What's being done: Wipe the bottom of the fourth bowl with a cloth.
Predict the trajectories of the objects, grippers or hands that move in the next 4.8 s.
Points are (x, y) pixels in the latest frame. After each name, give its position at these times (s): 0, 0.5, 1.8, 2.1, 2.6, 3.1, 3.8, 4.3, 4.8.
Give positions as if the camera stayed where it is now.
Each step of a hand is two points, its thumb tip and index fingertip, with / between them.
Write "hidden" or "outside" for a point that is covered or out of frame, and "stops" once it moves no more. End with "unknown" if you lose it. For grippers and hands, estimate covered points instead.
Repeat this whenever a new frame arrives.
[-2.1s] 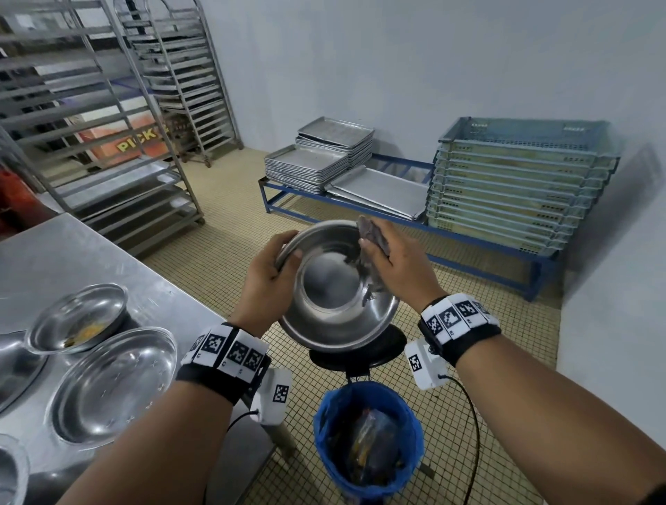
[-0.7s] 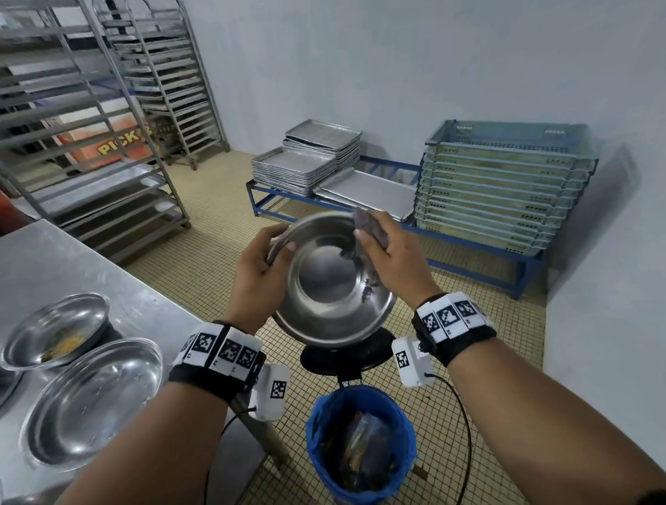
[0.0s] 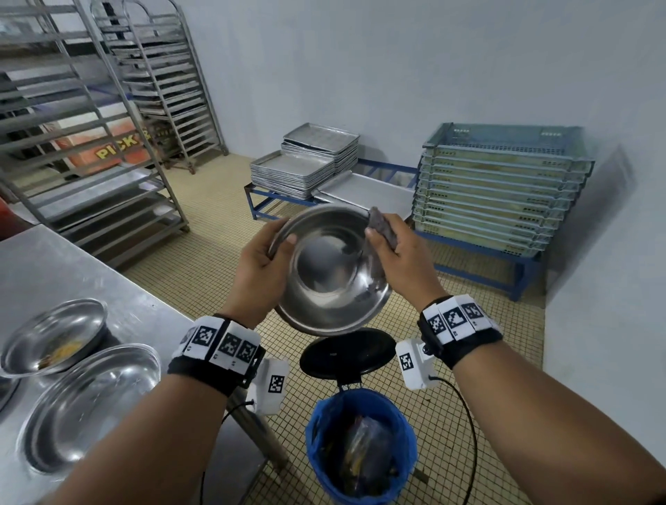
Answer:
round steel bowl with sticker: (331, 270) (339, 284) (337, 278) (337, 278) (335, 281) (331, 267) (336, 259) (342, 267) (336, 267)
small grey cloth: (382, 226) (353, 226) (359, 222) (363, 221) (362, 225) (374, 218) (369, 205) (362, 209) (369, 217)
left hand: (292, 235)/(300, 221) (305, 245)/(313, 230) (301, 240)/(304, 223) (301, 241)/(304, 225) (303, 241)/(311, 225) (297, 230)/(307, 213) (299, 225)/(309, 209) (304, 233)/(312, 219) (305, 231)/(315, 215)
right hand: (368, 229)/(370, 221) (350, 230)/(348, 210) (354, 228)/(353, 204) (355, 224)/(356, 203) (355, 230)/(350, 209) (361, 221)/(365, 201) (362, 210)/(359, 186) (356, 214)/(355, 190) (359, 224)/(356, 202)

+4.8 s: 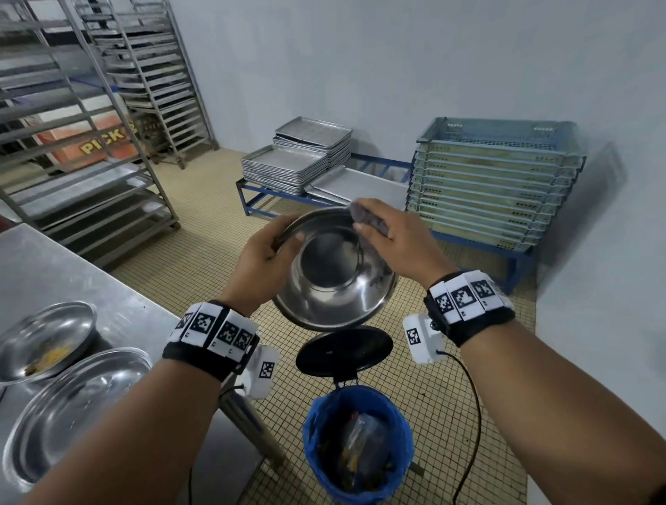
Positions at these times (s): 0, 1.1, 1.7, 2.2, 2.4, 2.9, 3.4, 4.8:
round steel bowl with sticker: (334, 269) (339, 251) (338, 261) (343, 258) (347, 274) (343, 260) (341, 258) (338, 235)
small grey cloth: (367, 218) (385, 204) (384, 213) (402, 223) (371, 217) (390, 212) (392, 214) (402, 209)
left hand: (302, 232)/(312, 216) (299, 224)/(307, 205) (301, 226)/(311, 209) (299, 233)/(307, 214) (319, 231)/(331, 214) (306, 223)/(315, 210) (308, 221)/(317, 204) (291, 208)/(296, 195)
right hand: (358, 224)/(354, 201) (375, 210)/(373, 187) (373, 215)/(377, 197) (391, 226)/(393, 206) (368, 222)/(362, 194) (377, 215)/(381, 198) (380, 218)/(379, 198) (392, 210)/(397, 190)

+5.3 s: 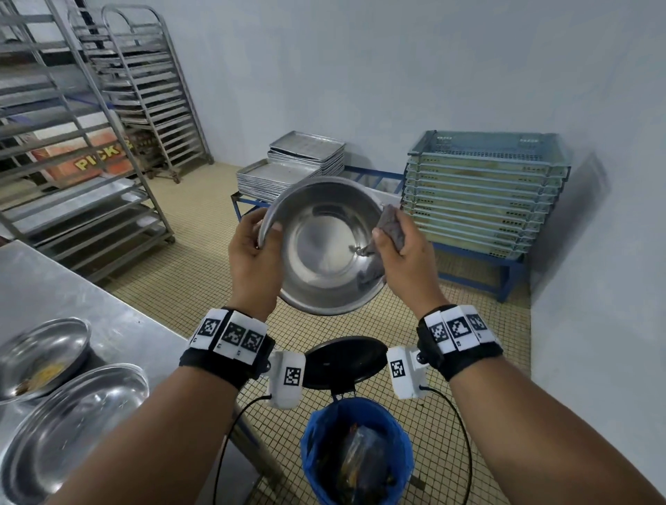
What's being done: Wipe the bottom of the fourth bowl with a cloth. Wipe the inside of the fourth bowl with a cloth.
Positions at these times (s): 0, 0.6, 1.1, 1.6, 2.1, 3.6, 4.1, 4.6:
round steel bowl with sticker: (326, 246) (325, 288) (297, 298) (294, 321) (296, 342) (313, 323) (302, 324) (301, 317)
small grey cloth: (390, 226) (348, 278) (357, 283) (322, 292) (311, 296) (350, 286) (332, 317) (333, 311)
left hand: (278, 224)/(276, 214) (297, 243)/(307, 253) (263, 278)/(278, 278) (289, 301)/(276, 280) (283, 308)/(278, 296) (312, 311)/(284, 288) (298, 313)/(268, 294) (291, 307)/(265, 292)
right hand: (380, 229)/(383, 213) (345, 284)/(347, 260) (355, 278)/(357, 249) (319, 294)/(321, 276) (316, 306)/(312, 279) (356, 292)/(351, 275) (333, 345)/(330, 311) (333, 333)/(334, 299)

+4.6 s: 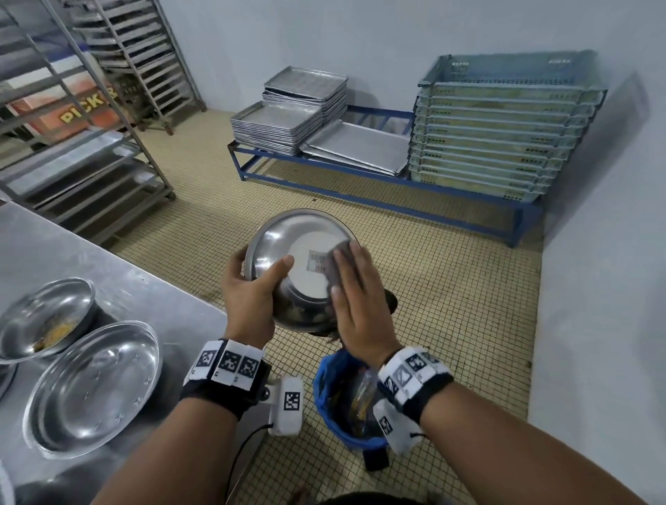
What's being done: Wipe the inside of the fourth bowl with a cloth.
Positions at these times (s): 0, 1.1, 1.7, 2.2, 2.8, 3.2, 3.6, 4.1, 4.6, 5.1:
round steel bowl with sticker: (303, 271) (313, 283) (320, 266) (308, 239) (308, 238) (307, 221) (307, 225) (309, 241) (302, 238) (316, 255)
small grey cloth: (337, 262) (327, 242) (332, 220) (356, 229) (348, 199) (330, 215) (364, 213) (352, 218) (337, 226) (357, 215)
left hand: (292, 260)/(263, 245) (314, 279)/(281, 243) (308, 277)/(288, 227) (300, 238)/(267, 215) (299, 230)/(265, 222) (290, 217)/(264, 216) (290, 222)/(260, 218) (301, 237)/(265, 220) (298, 233)/(261, 210) (313, 265)/(281, 216)
right hand: (337, 286)/(338, 250) (338, 249)/(324, 228) (347, 230)/(331, 207) (351, 253)/(363, 217) (348, 216)/(358, 180) (326, 252)/(329, 210) (362, 231)/(369, 194) (354, 232)/(355, 199) (339, 247)/(347, 207) (357, 197)/(345, 195)

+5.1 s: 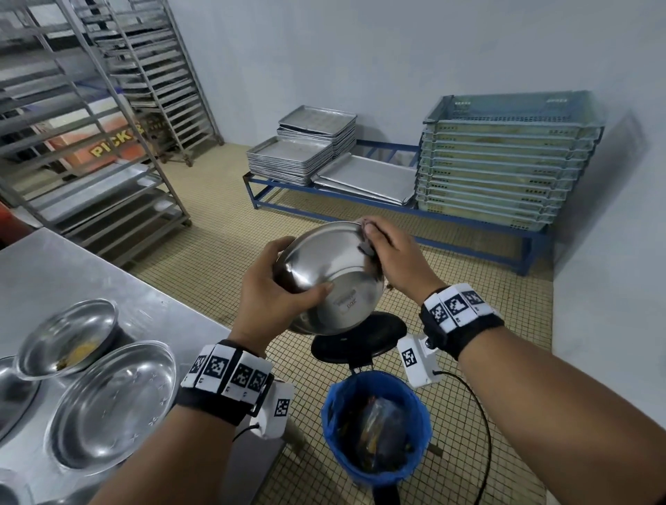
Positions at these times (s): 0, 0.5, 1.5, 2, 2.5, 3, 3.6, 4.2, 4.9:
round steel bowl with sticker: (330, 278) (338, 286) (335, 278) (350, 279) (347, 281) (349, 279) (339, 261) (342, 263) (340, 271)
small grey cloth: (367, 242) (374, 239) (380, 239) (381, 236) (362, 231) (369, 233) (399, 225) (388, 221) (363, 214)
left hand: (328, 287)/(299, 242) (332, 297)/(310, 256) (334, 290)/(304, 258) (347, 297)/(321, 248) (353, 294)/(326, 254) (348, 293)/(328, 242) (329, 275)/(304, 239) (334, 282)/(308, 243) (335, 274)/(314, 238)
right hand: (368, 225)/(356, 224) (363, 236)/(353, 231) (373, 234)/(361, 232) (373, 232)/(361, 224) (360, 233)/(347, 219) (365, 228)/(353, 218) (390, 221)/(378, 215) (383, 212)/(369, 205) (365, 215)/(351, 200)

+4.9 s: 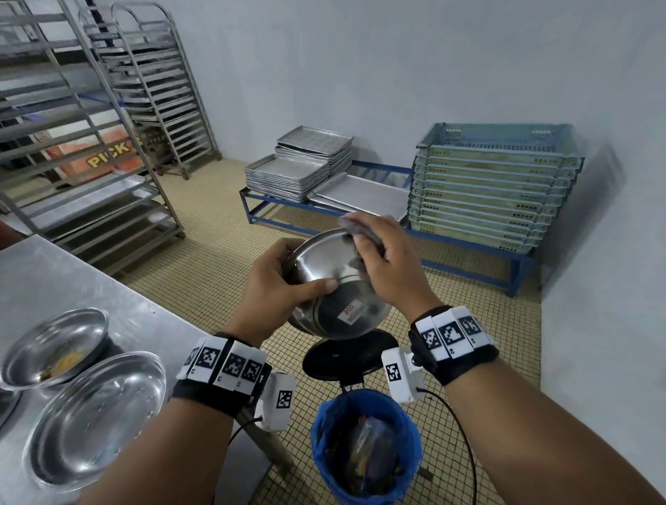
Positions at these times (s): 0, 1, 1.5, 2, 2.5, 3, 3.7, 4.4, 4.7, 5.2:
round steel bowl with sticker: (337, 284) (337, 275) (327, 268) (331, 254) (333, 249) (331, 244) (339, 252) (340, 254) (330, 239) (336, 246)
small grey cloth: (360, 231) (369, 229) (359, 222) (384, 223) (391, 221) (381, 212) (365, 204) (368, 208) (393, 227) (393, 217)
left hand: (333, 287)/(313, 252) (331, 275)/(319, 243) (327, 259)/(307, 232) (313, 245)/(296, 223) (324, 242)/(311, 212) (325, 236)/(307, 209) (338, 244)/(330, 212) (332, 241)/(323, 213) (314, 226)/(299, 205) (312, 230)/(301, 214)
right hand: (362, 232)/(349, 217) (362, 223)/(351, 211) (361, 223)/(351, 210) (382, 216)/(371, 209) (383, 215)/(375, 206) (376, 206)/(366, 197) (358, 203)/(348, 190) (366, 208)/(354, 197) (388, 220)/(376, 217) (389, 213)/(377, 205)

